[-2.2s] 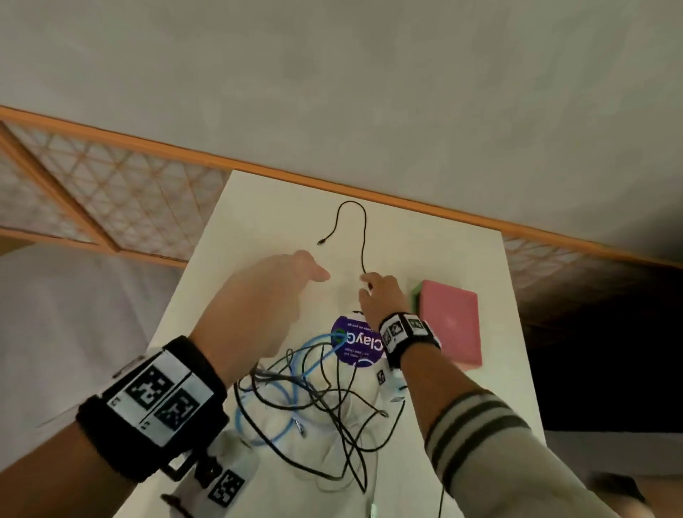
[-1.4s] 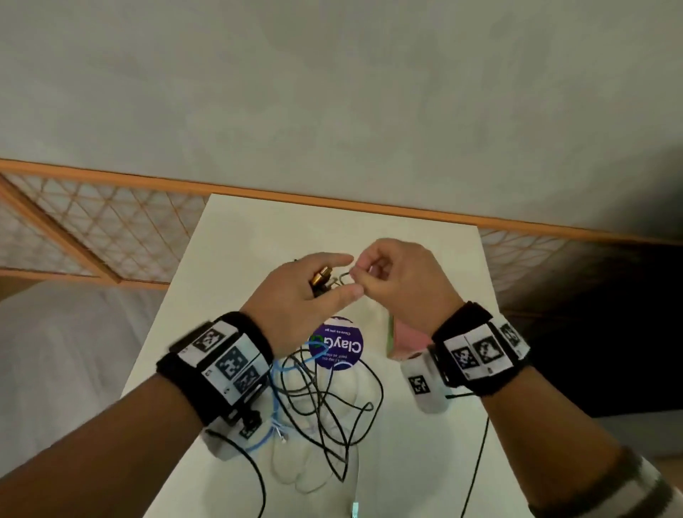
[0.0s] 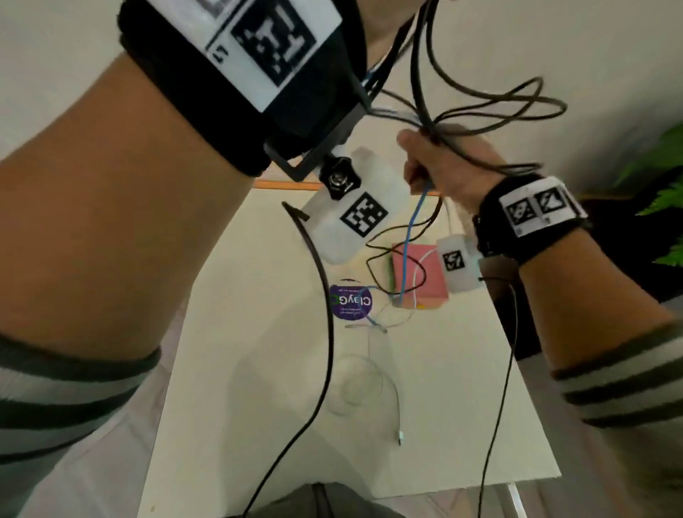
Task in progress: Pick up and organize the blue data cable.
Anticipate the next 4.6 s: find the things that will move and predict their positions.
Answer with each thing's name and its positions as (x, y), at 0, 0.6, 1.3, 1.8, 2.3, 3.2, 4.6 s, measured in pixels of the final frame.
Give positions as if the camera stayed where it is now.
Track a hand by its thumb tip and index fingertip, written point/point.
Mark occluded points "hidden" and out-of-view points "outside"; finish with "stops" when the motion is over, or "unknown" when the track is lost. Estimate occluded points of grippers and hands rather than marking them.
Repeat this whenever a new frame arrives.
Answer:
bundle of black, blue and white data cables: hidden hidden (352, 286) (353, 288) (378, 276) (398, 158) (398, 241)

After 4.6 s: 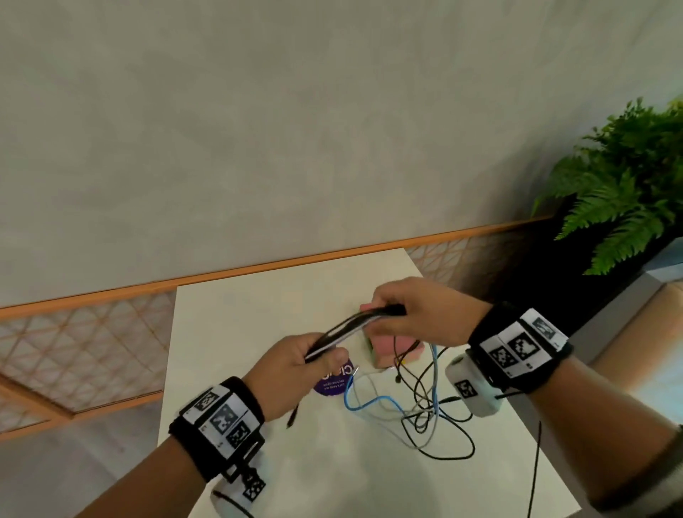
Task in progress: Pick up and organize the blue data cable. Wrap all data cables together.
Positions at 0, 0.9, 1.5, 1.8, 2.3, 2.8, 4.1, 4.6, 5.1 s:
bundle of black, blue and white data cables: (357, 323) (321, 336) (301, 346) (330, 354) (332, 341) (335, 324) (265, 307) (239, 307) (272, 311)
left hand: (343, 351)/(338, 369) (337, 302)/(334, 307) (337, 290)/(300, 321) (359, 391)/(310, 362) (351, 342)/(338, 382) (364, 314)/(339, 353) (272, 267)/(280, 289) (240, 259)/(248, 281) (283, 271)/(290, 295)
right hand: (366, 331)/(381, 327) (319, 369)/(328, 383) (326, 399)/(349, 402) (355, 368)/(359, 364) (344, 322)/(355, 331) (346, 351)/(343, 363) (425, 323)/(428, 346) (441, 352)/(439, 373) (364, 364)/(376, 321)

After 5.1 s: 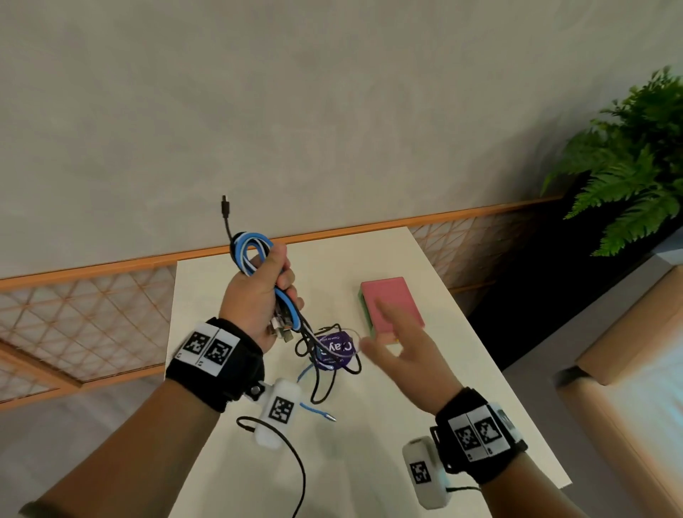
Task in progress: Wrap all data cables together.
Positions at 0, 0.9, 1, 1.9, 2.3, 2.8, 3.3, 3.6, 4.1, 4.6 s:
bundle of black, blue and white data cables: (269, 283) (319, 303) (327, 320) (308, 311) (333, 313) (352, 321) (319, 301) (315, 305) (336, 361) (383, 372)
left hand: (280, 243)/(288, 268) (353, 324)/(314, 302) (356, 360)/(326, 321) (342, 302)/(317, 332) (363, 304)/(356, 326) (375, 328)/(370, 327) (334, 296)/(343, 309) (341, 286)/(323, 305) (362, 399)/(340, 365) (395, 398)/(386, 387)
right hand: (362, 339)/(376, 297) (322, 362)/(332, 377) (332, 364)/(344, 371) (343, 292)/(338, 313) (361, 265)/(314, 310) (353, 273)/(329, 308) (338, 340)/(333, 356) (371, 354)/(369, 364) (355, 355)/(355, 358) (373, 338)/(377, 348)

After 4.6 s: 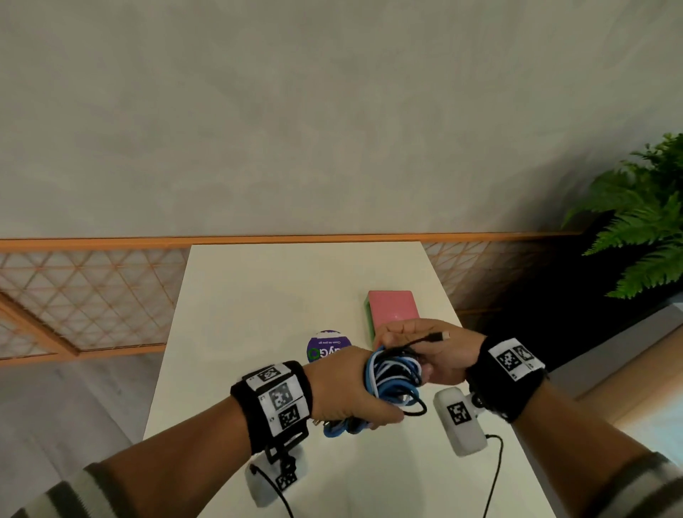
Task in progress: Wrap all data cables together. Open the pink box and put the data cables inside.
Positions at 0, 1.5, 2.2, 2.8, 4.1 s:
bundle of black, blue and white data cables: (386, 382) (356, 344) (362, 376) (386, 362) (377, 389)
pink box drawer: (403, 349) (403, 349) (403, 349) (403, 349) (408, 370)
left hand: (395, 410)/(386, 398) (394, 346)/(376, 350) (380, 354)/(377, 374) (403, 364)/(401, 377) (392, 379)/(388, 401)
right hand: (381, 347)/(384, 357) (346, 384)/(343, 375) (347, 407)/(351, 379) (372, 392)/(371, 393) (415, 400)/(407, 404)

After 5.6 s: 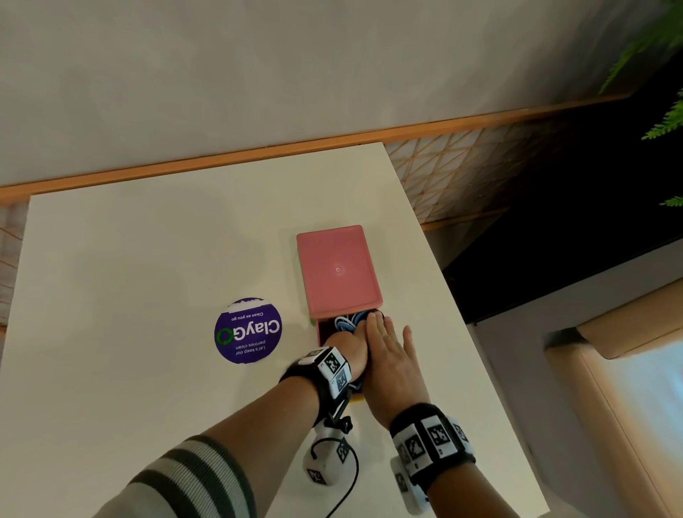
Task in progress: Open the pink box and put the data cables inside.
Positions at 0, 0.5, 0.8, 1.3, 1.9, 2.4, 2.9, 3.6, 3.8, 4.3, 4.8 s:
bundle of black, blue and white data cables: (350, 325) (357, 336) (354, 324) (358, 367) (353, 346) (355, 342) (362, 341) (356, 338) (371, 330) (362, 321) (350, 318)
pink box drawer: (347, 347) (347, 347) (347, 347) (347, 347) (347, 347) (347, 347) (355, 351) (357, 347) (359, 336) (354, 326) (348, 320)
left hand: (359, 328)/(355, 337) (358, 333)/(350, 337) (355, 356)/(359, 329) (358, 336)/(351, 328) (360, 387)/(358, 341) (368, 378)/(363, 331) (363, 365)/(359, 323) (355, 364)/(366, 318) (362, 352)/(366, 315) (334, 355)/(352, 327) (325, 364)/(332, 333)
right hand: (353, 364)/(372, 309) (389, 322)/(390, 321) (373, 319)/(371, 334) (373, 319)/(376, 325) (360, 319)/(384, 351) (387, 382)/(397, 412) (361, 379)/(342, 393) (376, 373)/(358, 388) (378, 355)/(362, 371) (369, 334)/(346, 349) (364, 315)/(342, 328)

